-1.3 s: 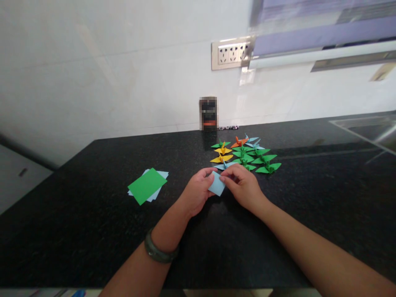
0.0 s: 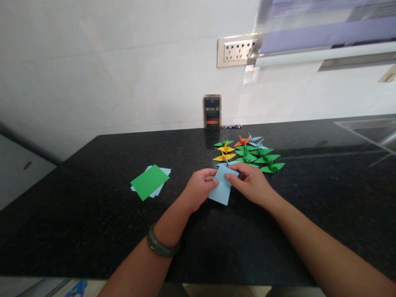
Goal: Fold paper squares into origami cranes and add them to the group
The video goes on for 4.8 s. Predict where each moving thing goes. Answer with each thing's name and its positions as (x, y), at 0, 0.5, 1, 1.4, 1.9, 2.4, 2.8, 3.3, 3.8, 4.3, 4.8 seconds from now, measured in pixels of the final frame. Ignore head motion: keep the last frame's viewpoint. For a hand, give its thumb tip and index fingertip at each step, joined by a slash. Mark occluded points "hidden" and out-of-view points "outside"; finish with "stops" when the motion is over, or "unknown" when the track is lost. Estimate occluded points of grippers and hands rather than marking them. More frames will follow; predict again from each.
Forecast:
light blue folded origami paper: (223, 185) (219, 185) (215, 187) (214, 187) (217, 187) (218, 186) (218, 188) (219, 190) (218, 191) stops
left hand: (225, 184)/(224, 174) (221, 176)/(224, 180) (219, 173)/(222, 182) (220, 175)/(220, 180) (221, 176)/(221, 180) (221, 176)/(220, 179) (222, 176)/(222, 182) (225, 181)/(222, 183) (227, 185)/(223, 185) (223, 184)/(223, 186) (224, 178)/(221, 187)
right hand: (227, 176)/(225, 175) (231, 176)/(220, 174) (231, 181)/(216, 180) (225, 190)/(214, 181) (223, 179)/(228, 184) (222, 183)/(226, 186) (223, 188)/(229, 189) (223, 192)/(229, 189) (224, 194)/(229, 191) (223, 192)/(227, 195) (224, 194)/(229, 195)

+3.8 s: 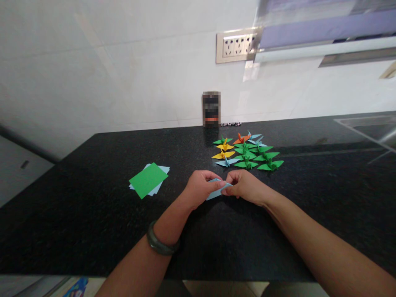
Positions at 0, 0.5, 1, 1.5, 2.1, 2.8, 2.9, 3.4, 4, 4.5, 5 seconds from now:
light blue folded origami paper: (217, 189) (217, 190) (216, 192) (219, 192) (224, 189) (222, 170) (220, 166) (221, 175) (218, 181) (217, 184) (218, 181)
left hand: (226, 183)/(222, 183) (222, 181)/(222, 183) (223, 176)/(220, 185) (220, 180)/(221, 186) (222, 180)/(221, 186) (219, 169)/(216, 176) (218, 165)/(218, 177) (221, 175)/(217, 167) (216, 173)/(217, 172) stops
right hand: (223, 192)/(228, 189) (223, 190)/(226, 193) (223, 192)/(228, 193) (226, 185)/(229, 190) (230, 167)/(235, 176) (224, 177)/(226, 178) (228, 174)/(225, 175) (225, 169)/(222, 167) (230, 179)/(215, 178) (231, 184)/(216, 181) (218, 182)/(226, 183)

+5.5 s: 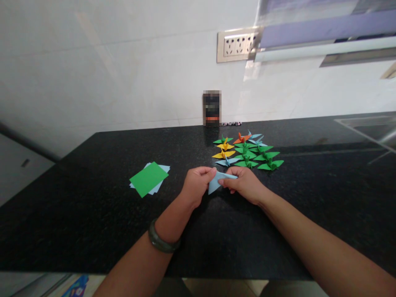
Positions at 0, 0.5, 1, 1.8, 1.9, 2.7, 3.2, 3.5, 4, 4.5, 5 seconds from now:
light blue folded origami paper: (218, 180) (217, 184) (211, 174) (218, 177) (219, 176) (219, 175) (223, 175) (231, 180) (230, 185) (221, 168) (228, 169)
left hand: (219, 169)/(218, 174) (220, 173)/(219, 176) (211, 166)/(209, 171) (217, 168)/(216, 175) (217, 169)/(216, 175) (213, 168)/(213, 173) (214, 168)/(215, 172) (223, 173)/(224, 176) (226, 176)/(225, 186) (214, 165)/(214, 169) (227, 176)/(223, 180)
right hand: (219, 181)/(227, 183) (220, 176)/(222, 181) (233, 162)/(236, 172) (220, 179)/(220, 176) (219, 181)/(221, 177) (220, 179)/(222, 177) (222, 177)/(221, 176) (223, 177)/(223, 176) (228, 182)/(223, 180) (223, 170)/(224, 170) (222, 174)/(226, 174)

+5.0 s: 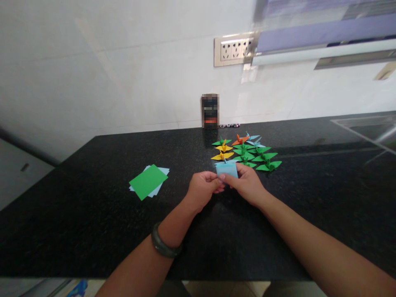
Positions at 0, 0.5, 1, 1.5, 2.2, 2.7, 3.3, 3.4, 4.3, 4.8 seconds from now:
light blue folded origami paper: (226, 171) (226, 178) (227, 173) (222, 168) (230, 181) (224, 174) (226, 170) (226, 169) (221, 174) (215, 169)
left hand: (226, 178)/(222, 182) (226, 177)/(221, 179) (231, 182)/(227, 190) (225, 177)/(224, 185) (233, 190)/(230, 199) (223, 173)/(220, 183) (218, 168)/(224, 175) (218, 168)/(224, 176) (219, 171)/(217, 174) (213, 168)/(208, 167)
right hand: (221, 176)/(225, 176) (226, 168)/(226, 174) (231, 165)/(229, 168) (222, 172)/(227, 179) (227, 168)/(230, 173) (223, 171)/(229, 179) (227, 166)/(227, 172) (226, 167)/(226, 172) (221, 177)/(222, 179) (223, 174)/(221, 164)

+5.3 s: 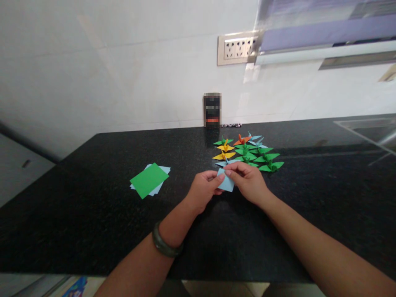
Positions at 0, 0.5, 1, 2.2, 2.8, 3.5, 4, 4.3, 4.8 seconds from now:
light blue folded origami paper: (226, 180) (219, 172) (217, 171) (222, 174) (220, 178) stops
left hand: (228, 176)/(228, 178) (218, 169)/(217, 167) (216, 167)/(214, 166) (217, 169)/(219, 169) (215, 171)/(219, 171) (211, 164)/(218, 173) (214, 171)/(218, 172) (216, 171)/(219, 173) (219, 170)/(217, 175)
right hand: (225, 172)/(224, 170) (227, 172)/(222, 162) (226, 172)/(222, 160) (228, 172)/(220, 166) (228, 179)/(217, 179) (227, 178)/(218, 180) (226, 178)/(218, 180) (228, 179)/(220, 180) (228, 176)/(222, 179)

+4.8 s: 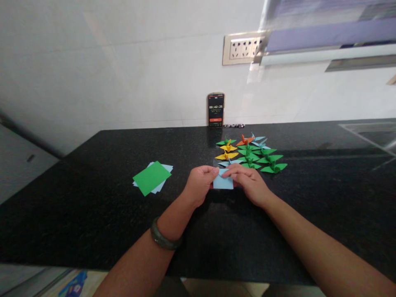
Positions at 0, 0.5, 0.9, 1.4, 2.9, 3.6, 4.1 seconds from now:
light blue folded origami paper: (223, 179) (222, 176) (222, 176) (225, 177) (219, 174) (221, 170) (224, 172)
left hand: (222, 169)/(220, 174) (220, 168)/(220, 173) (223, 170)/(219, 173) (214, 161)/(220, 177) (217, 169)/(221, 172) (221, 170)/(225, 168) (226, 176)/(229, 170)
right hand: (231, 176)/(225, 178) (223, 176)/(230, 178) (226, 174)/(233, 183) (227, 174)/(233, 181) (228, 178)/(225, 166) (228, 177)/(223, 178) (229, 171)/(230, 176)

